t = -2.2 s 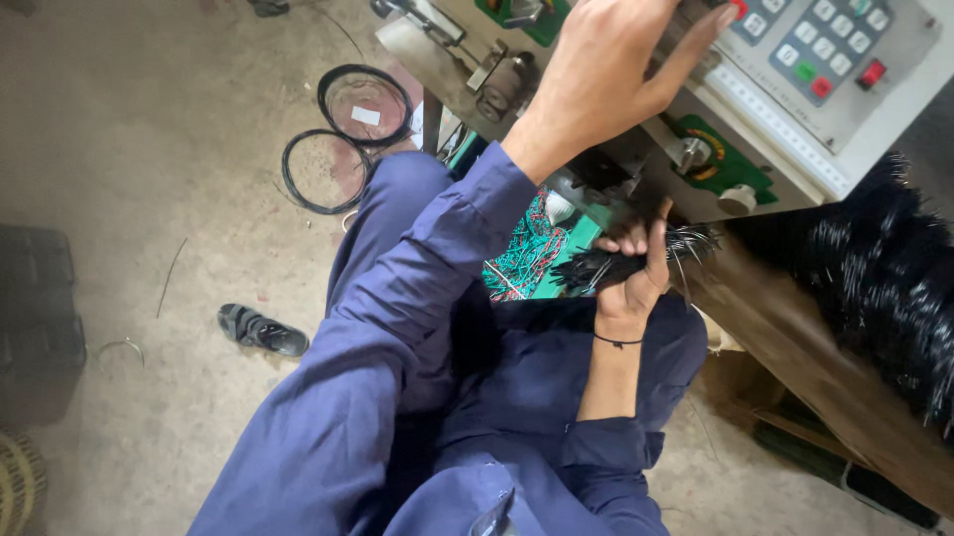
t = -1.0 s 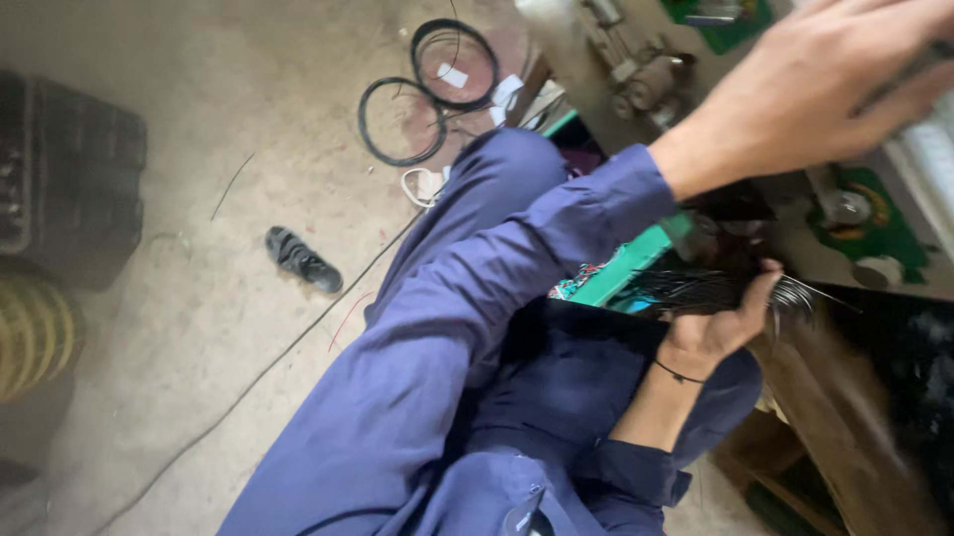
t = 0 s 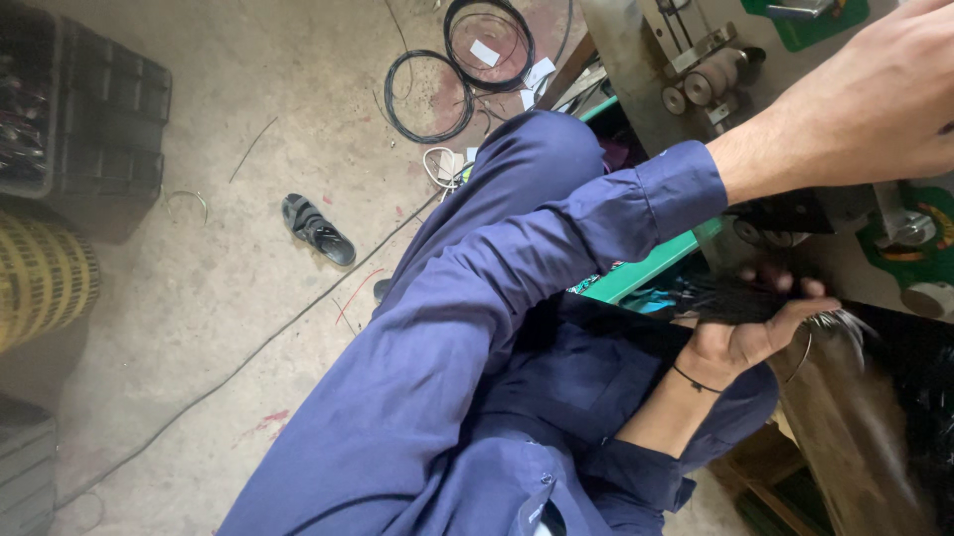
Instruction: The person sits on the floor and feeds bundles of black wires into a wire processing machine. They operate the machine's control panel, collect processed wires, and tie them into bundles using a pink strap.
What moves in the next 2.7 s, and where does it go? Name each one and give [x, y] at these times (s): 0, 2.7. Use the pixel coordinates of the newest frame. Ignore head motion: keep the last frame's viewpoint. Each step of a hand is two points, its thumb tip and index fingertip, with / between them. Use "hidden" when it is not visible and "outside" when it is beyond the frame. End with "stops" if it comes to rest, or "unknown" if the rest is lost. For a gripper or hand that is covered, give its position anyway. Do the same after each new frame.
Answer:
right hand: [827, 309]/[812, 292] [800, 292]/[799, 277]

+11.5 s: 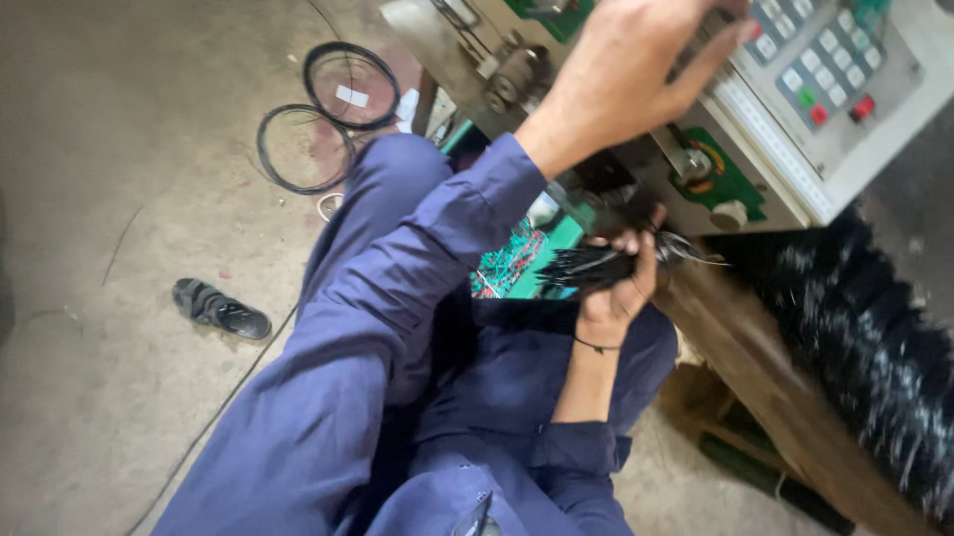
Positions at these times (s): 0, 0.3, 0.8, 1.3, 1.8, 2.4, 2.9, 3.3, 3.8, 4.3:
bundle of cut black wires: [611, 264] [606, 258] [610, 256] [614, 254] [615, 253] [604, 261] [607, 263] [617, 261] [613, 268] [650, 385]
left hand: [742, 36]/[732, 11] [748, 33]/outside [736, 33]/outside [744, 32]/outside [743, 34]/outside [750, 34]/outside [747, 35]/outside [750, 34]/outside unknown
right hand: [650, 239]/[663, 211] [643, 229]/[649, 211] [644, 230]/[651, 212] [649, 232]/[653, 219] [651, 232]/[654, 217] [649, 225]/[645, 224] [657, 229]/[647, 224] [667, 237]/[652, 222] [647, 242]/[648, 231] [664, 421]/[666, 407]

